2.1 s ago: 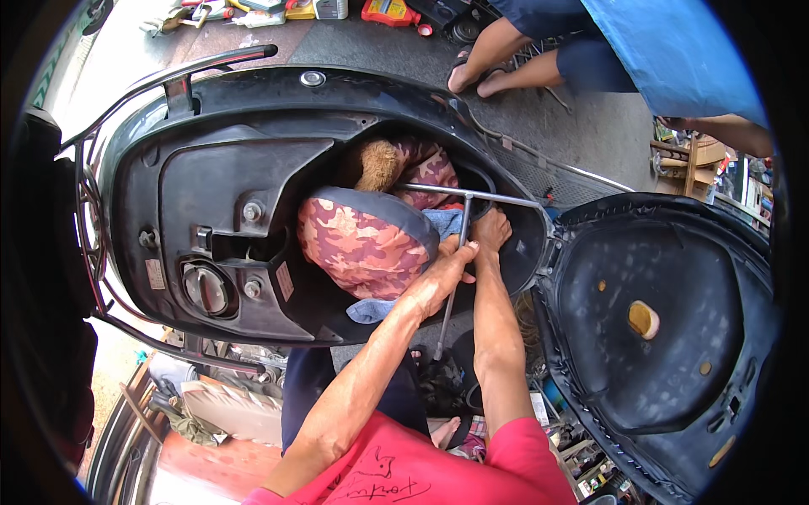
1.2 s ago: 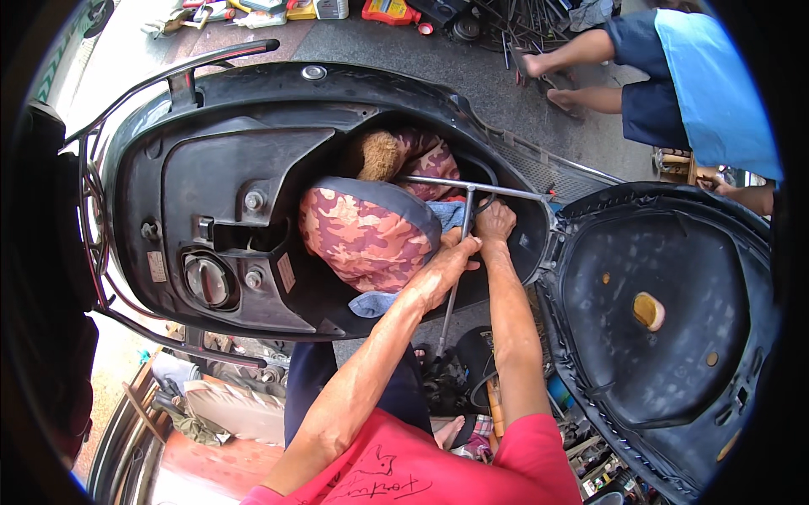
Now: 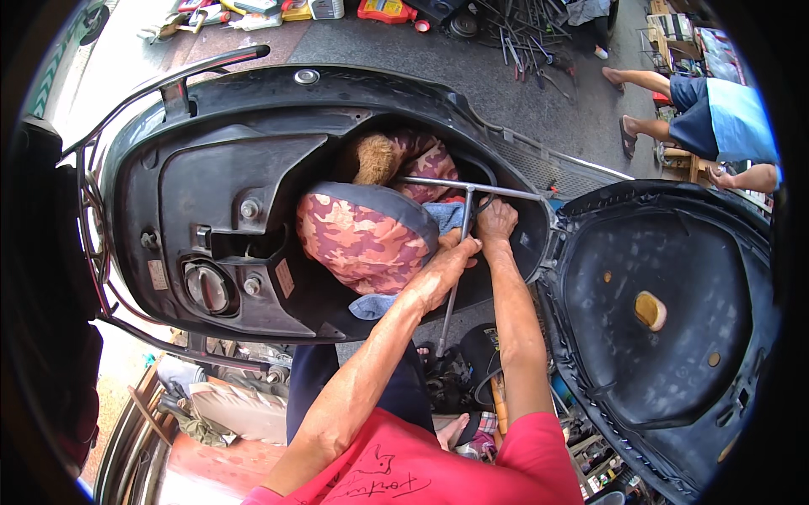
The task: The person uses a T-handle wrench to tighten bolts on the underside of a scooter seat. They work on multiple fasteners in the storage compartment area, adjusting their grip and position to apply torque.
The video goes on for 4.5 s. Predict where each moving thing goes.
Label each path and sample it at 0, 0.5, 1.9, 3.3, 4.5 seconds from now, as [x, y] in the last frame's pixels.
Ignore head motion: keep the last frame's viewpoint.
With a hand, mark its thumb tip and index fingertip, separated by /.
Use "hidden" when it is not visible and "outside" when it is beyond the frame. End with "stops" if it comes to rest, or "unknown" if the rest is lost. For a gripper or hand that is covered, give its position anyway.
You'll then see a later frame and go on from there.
right hand: [486, 207]/[484, 207] [490, 207]/[489, 207] [478, 211]/[473, 219] [475, 212]/[475, 219] [482, 261]/[481, 252]

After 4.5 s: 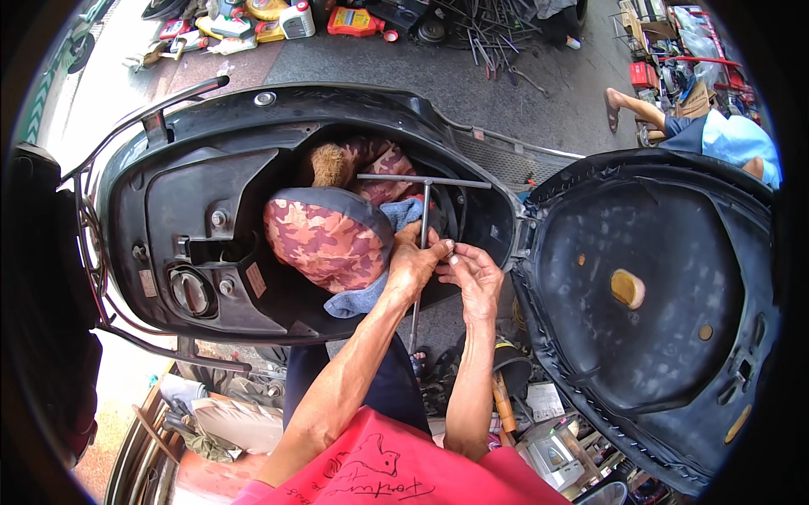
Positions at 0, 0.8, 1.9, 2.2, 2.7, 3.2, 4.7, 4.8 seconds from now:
metal T-handle wrench: [426, 210] [419, 200] [446, 196] stops
small metal bolt: [451, 259] hidden [473, 221] hidden hidden hidden hidden hidden
left hand: [451, 241]/[437, 247] [438, 220]/[438, 209] [433, 237]/[430, 221] stops
right hand: [451, 256]/[450, 248] [418, 231]/[414, 239] [476, 221]/[476, 217] [464, 227]/[465, 226] [453, 226]/[455, 227] [463, 216]/[459, 213] [457, 226]/[457, 226] [455, 227]/[455, 227]

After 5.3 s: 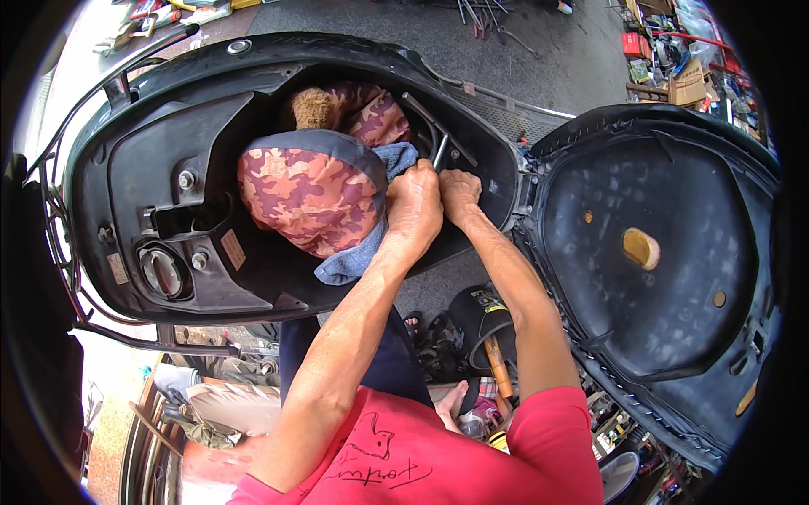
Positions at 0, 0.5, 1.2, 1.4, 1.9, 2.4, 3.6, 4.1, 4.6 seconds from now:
metal T-handle wrench: [440, 151] [440, 150] [439, 153] [439, 153] [438, 154] [548, 327] [512, 254] [495, 241] [495, 235]
left hand: [426, 190]/[424, 180] [426, 194]/[421, 179] [425, 188]/[424, 179] [425, 191]/[423, 181] [425, 191]/[422, 181] [519, 330]/[519, 324] [427, 221]/[423, 206] [460, 228]/[461, 197] [488, 227]/[487, 218]
right hand: [443, 189]/[445, 188] [445, 183]/[447, 185] [439, 188]/[440, 188] [442, 190]/[443, 189] [469, 180]/[470, 176] [573, 321]/[580, 309] [520, 265]/[519, 266] [507, 264]/[505, 250] [504, 228]/[504, 257]

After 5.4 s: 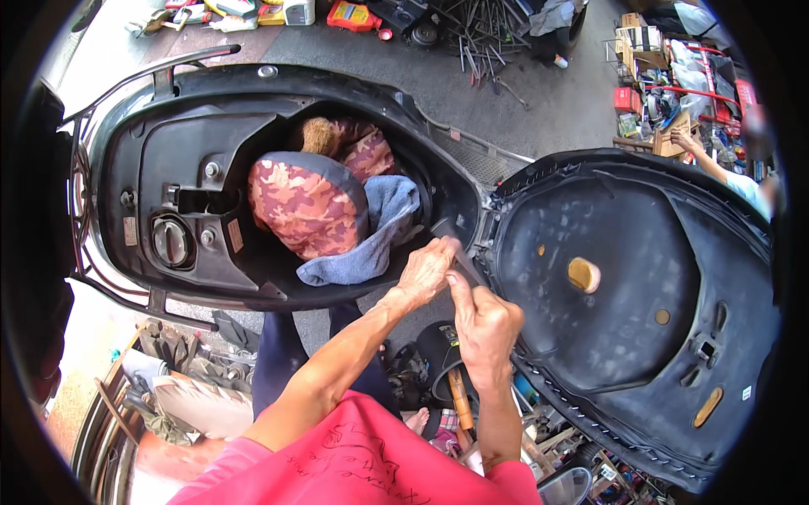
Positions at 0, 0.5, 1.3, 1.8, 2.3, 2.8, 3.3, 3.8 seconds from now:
right hand: [453, 279]/[471, 309] [461, 280]/[464, 301] [466, 300]/[473, 310] [469, 273]/[456, 299] [464, 284]/[469, 269] [467, 299]/[466, 276] [476, 286]/[485, 274] [467, 295]/[478, 274]

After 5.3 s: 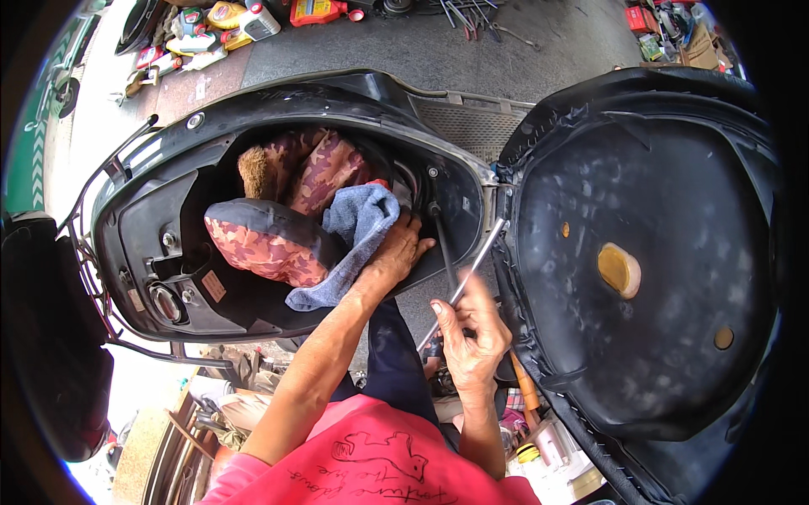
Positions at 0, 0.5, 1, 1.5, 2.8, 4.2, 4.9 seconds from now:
metal T-handle wrench: [450, 275] [450, 272] [452, 262] [466, 256] [479, 264] [475, 253] [477, 265]
left hand: [427, 244]/[416, 217] [454, 246]/[449, 228] [454, 246]/[450, 230] [451, 250]/[454, 240] [472, 246]/[465, 230] stops
right hand: [435, 304]/[459, 274] [473, 305]/[479, 280] [463, 307]/[460, 285] [457, 267]/[459, 264] [485, 267]/[470, 297] [449, 265]/[465, 256] [473, 310]/[461, 276]

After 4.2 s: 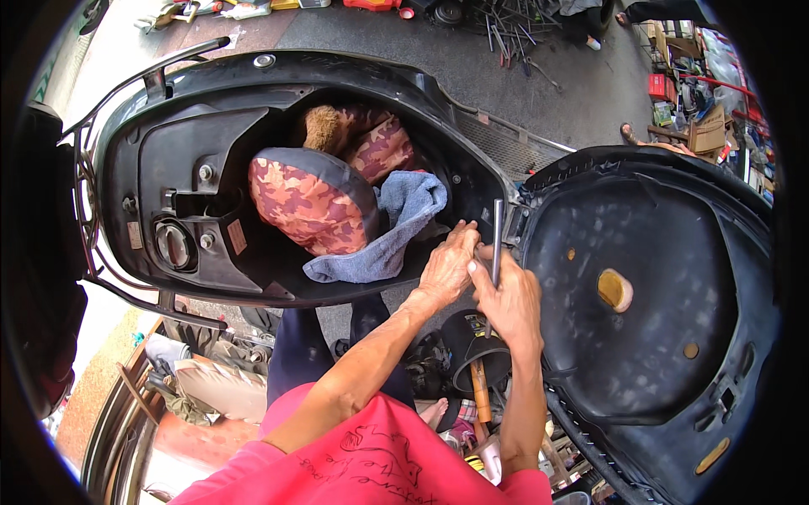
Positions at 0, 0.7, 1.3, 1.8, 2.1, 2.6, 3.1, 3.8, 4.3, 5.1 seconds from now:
metal T-handle wrench: [489, 258] [490, 269] [475, 249] [497, 263] [493, 249] [475, 256] [504, 217] [498, 219] [509, 225] [511, 220]
left hand: [477, 254]/[473, 239] [476, 254]/[476, 238] [473, 255]/[465, 225] [481, 247]/[478, 231] [476, 236]/[479, 214] [481, 227]/[477, 205] [491, 220]/[494, 206] [491, 215]/[488, 191] [496, 218]/[494, 203] [491, 219]/[494, 207]
right hand: [473, 262]/[484, 258] [491, 305]/[489, 273] [463, 238]/[465, 260] [498, 267]/[495, 256] [494, 253]/[490, 244] [484, 255]/[482, 238] [517, 224]/[502, 266] [503, 229]/[509, 231] [527, 221]/[520, 248] [520, 218]/[530, 250]

